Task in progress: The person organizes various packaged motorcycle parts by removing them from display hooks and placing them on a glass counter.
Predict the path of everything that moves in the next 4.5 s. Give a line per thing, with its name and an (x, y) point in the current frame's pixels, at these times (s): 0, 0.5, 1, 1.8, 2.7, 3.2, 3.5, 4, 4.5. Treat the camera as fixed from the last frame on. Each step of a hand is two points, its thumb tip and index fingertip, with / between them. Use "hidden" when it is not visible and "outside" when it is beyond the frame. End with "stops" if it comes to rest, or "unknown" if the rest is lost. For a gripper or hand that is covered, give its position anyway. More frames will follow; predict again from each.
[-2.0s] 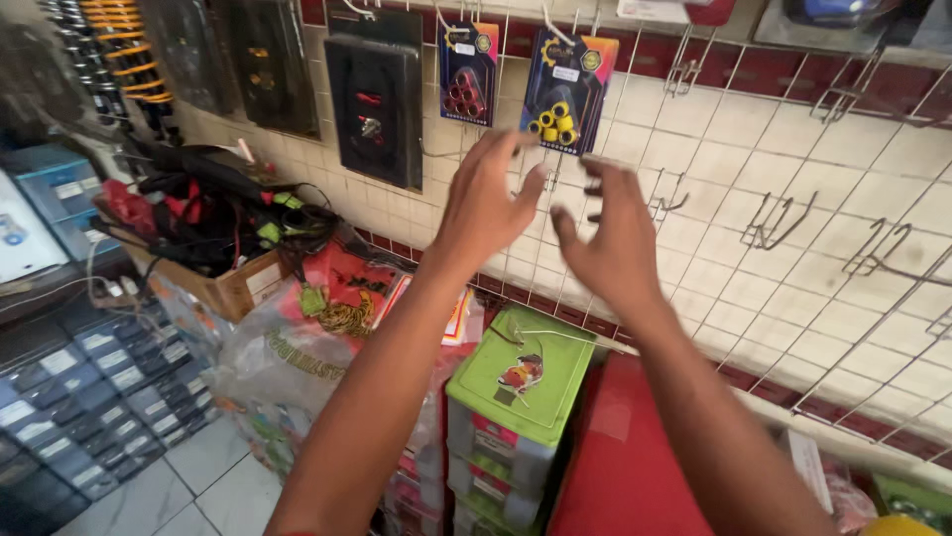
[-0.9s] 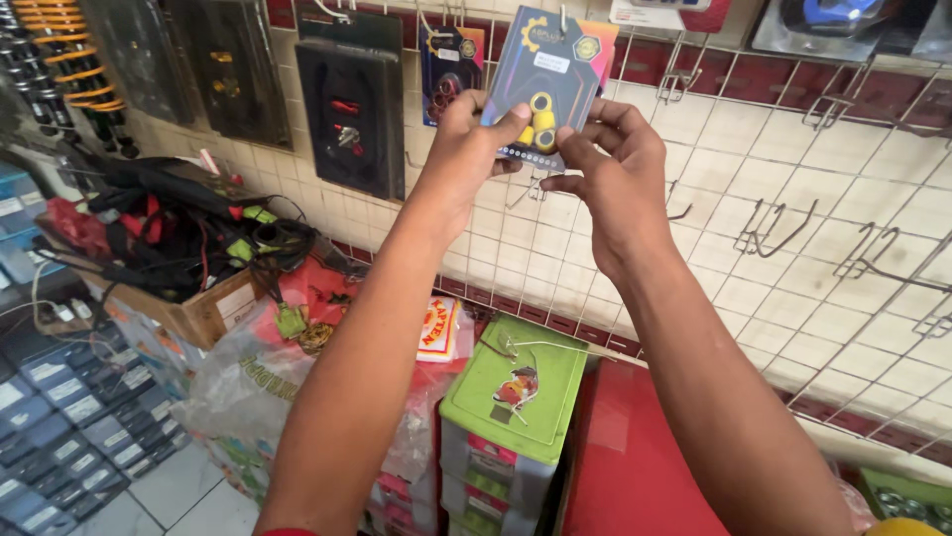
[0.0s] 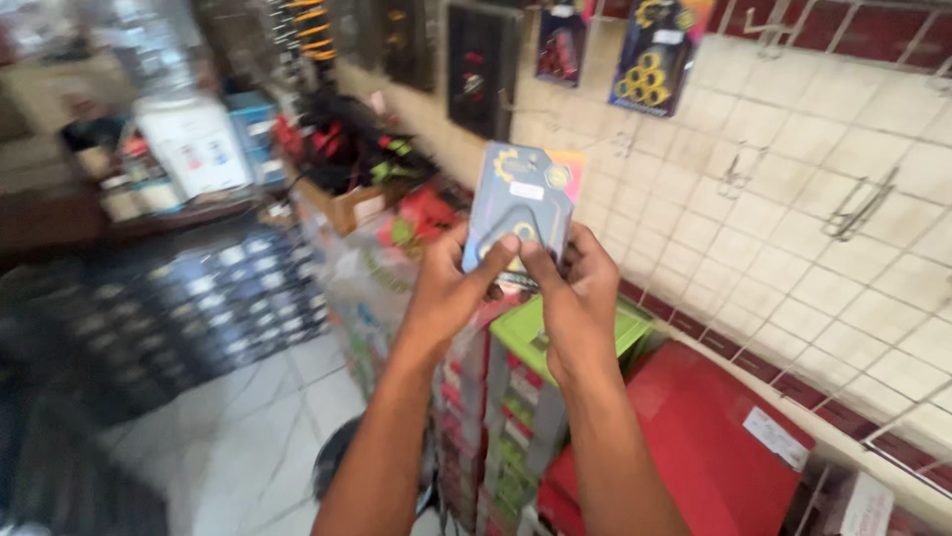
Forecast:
blister pack of yellow rollers: (522, 216) (508, 446) outside hidden hidden hidden hidden hidden hidden
left hand: (510, 243)/(510, 244) (502, 469)/(497, 450) outside unknown
right hand: (527, 243)/(536, 222) (519, 456)/(512, 418) outside unknown

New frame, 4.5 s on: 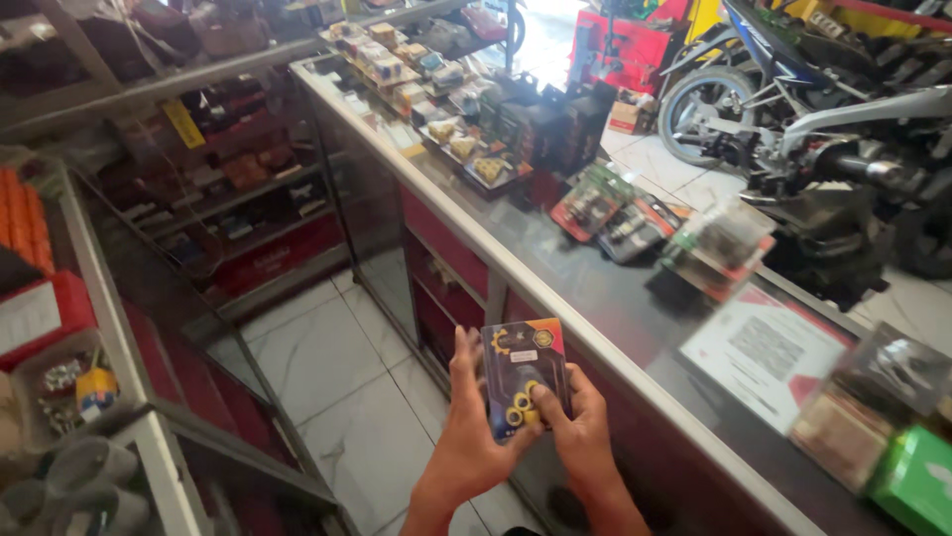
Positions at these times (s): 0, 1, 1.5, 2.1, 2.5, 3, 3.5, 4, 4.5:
blister pack of yellow rollers: (525, 378) (520, 230) (500, 175) (487, 155) (490, 165) (491, 162) (490, 157) (482, 147) (482, 147)
left hand: (539, 421)/(462, 329) (512, 258)/(501, 248) (502, 210)/(493, 191) (479, 207)/(484, 189) (465, 200)/(481, 172) (468, 193)/(483, 173) (467, 189)/(481, 169) (472, 201)/(487, 181) (520, 287)/(551, 266)
right hand: (536, 386)/(535, 372) (522, 275)/(538, 247) (501, 213)/(528, 195) (492, 211)/(524, 198) (490, 212)/(520, 200) (492, 210)/(520, 197) (490, 207)/(518, 197) (489, 214)/(506, 205) (524, 293)/(555, 280)

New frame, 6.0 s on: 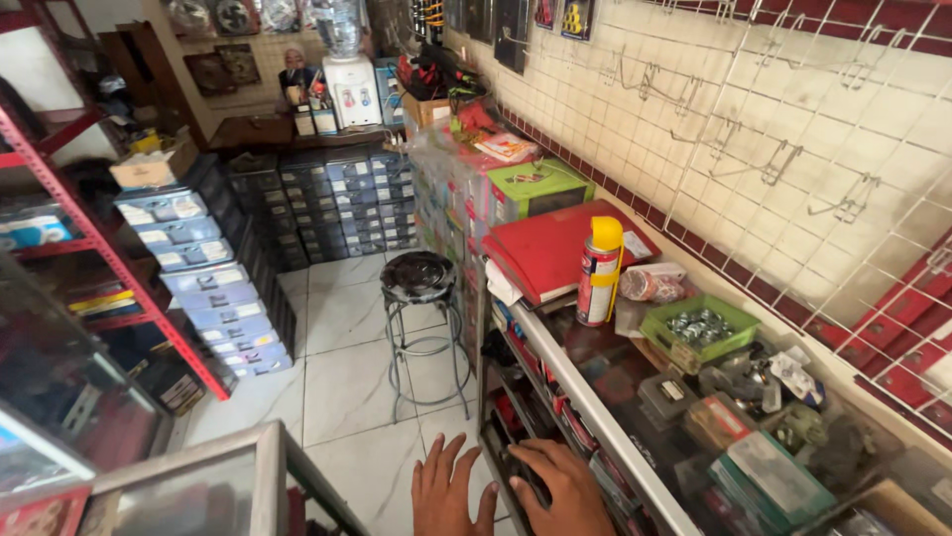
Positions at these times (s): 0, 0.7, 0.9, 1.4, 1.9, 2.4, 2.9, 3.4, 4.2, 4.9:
blister pack of yellow rollers: (576, 18) (576, 18) (576, 18) (576, 18) (576, 18) (576, 18) (576, 18) (566, 20) (538, 6) (511, 143)
left hand: (491, 488)/(475, 446) (451, 340)/(444, 318) (453, 303)/(447, 282) (477, 240)/(478, 215) (482, 175)/(485, 155) (473, 32)/(483, 27) outside outside outside (475, 109)/(481, 111)
right hand: (518, 482)/(513, 446) (469, 303)/(469, 286) (466, 259)/(469, 244) (479, 213)/(484, 199) (486, 171)/(493, 155) (481, 51)/(491, 39) (521, 24)/outside (521, 18)/(535, 5) outside (481, 121)/(490, 115)

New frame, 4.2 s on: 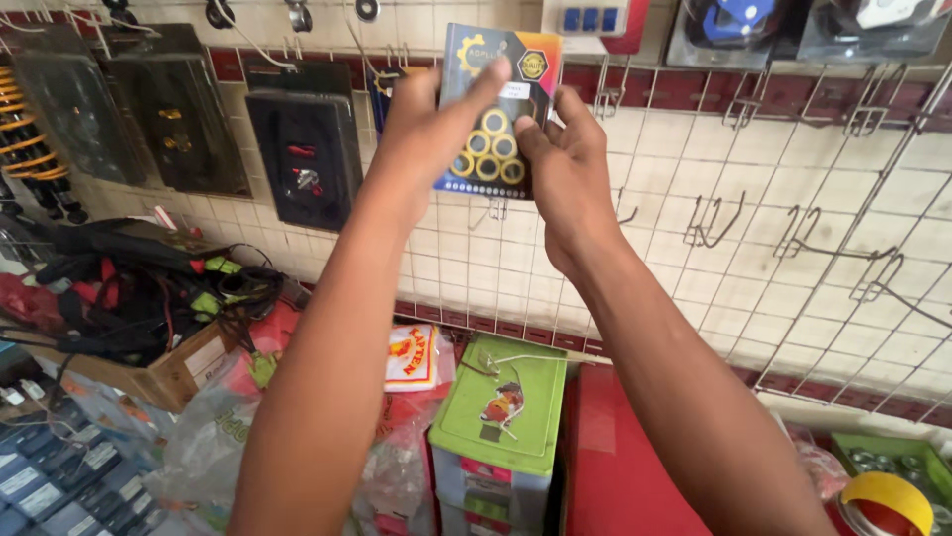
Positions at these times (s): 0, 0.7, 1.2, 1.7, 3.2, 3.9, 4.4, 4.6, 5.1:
blister pack of yellow rollers: (497, 115) (569, 379) (639, 529) outside hidden hidden hidden hidden hidden
left hand: (501, 73)/(501, 88) (612, 414)/(589, 395) outside outside unknown
right hand: (519, 122)/(519, 90) (622, 427)/(611, 393) outside outside unknown

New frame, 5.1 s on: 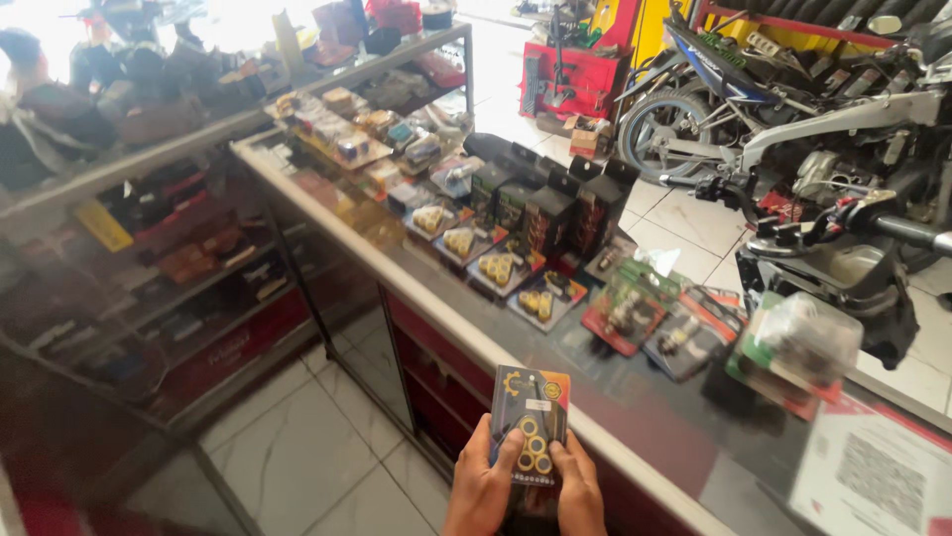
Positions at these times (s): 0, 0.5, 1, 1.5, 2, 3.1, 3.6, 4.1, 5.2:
blister pack of yellow rollers: (528, 426) (535, 353) (542, 320) (544, 327) (513, 296) (504, 294) hidden hidden hidden
left hand: (516, 431)/(518, 425) (522, 346)/(516, 346) (522, 324)/(511, 311) (490, 311)/(490, 296) (478, 314)/(486, 296) (499, 343)/(510, 328) outside outside unknown
right hand: (556, 446)/(539, 427) (556, 390)/(558, 377) (564, 358)/(567, 345) (562, 349)/(576, 339) (506, 336)/(518, 306) (520, 372)/(538, 349) outside outside unknown

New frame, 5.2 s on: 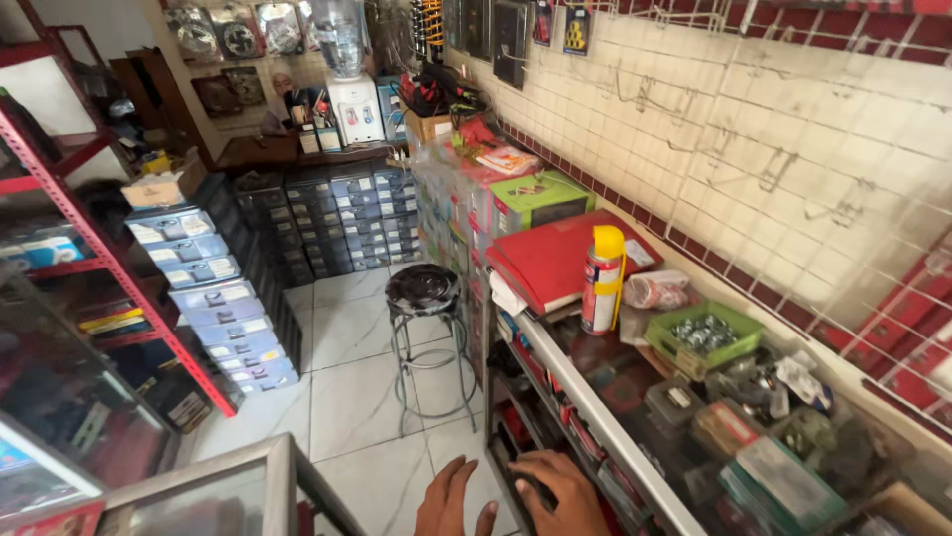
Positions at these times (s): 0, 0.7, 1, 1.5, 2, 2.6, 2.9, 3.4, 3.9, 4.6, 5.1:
blister pack of yellow rollers: (576, 30) (576, 30) (576, 30) (576, 30) (576, 30) (576, 30) (576, 30) (576, 30) (570, 31) (554, 34) (530, 21)
left hand: (488, 498)/(471, 463) (481, 352)/(477, 329) (499, 294)/(500, 284) (484, 237)/(485, 219) (438, 191)/(440, 181) (460, 53)/(468, 61) outside/(515, 6) outside/(542, 0) outside outside/(529, 5) outside
right hand: (522, 483)/(514, 467) (490, 305)/(485, 296) (498, 263)/(494, 258) (490, 218)/(489, 208) (471, 138)/(476, 129) (505, 55)/(521, 32) (529, 48)/(550, 26) (540, 52)/(557, 33) (537, 45)/(557, 29) (522, 31)/(535, 24) (491, 17)/(501, 6)

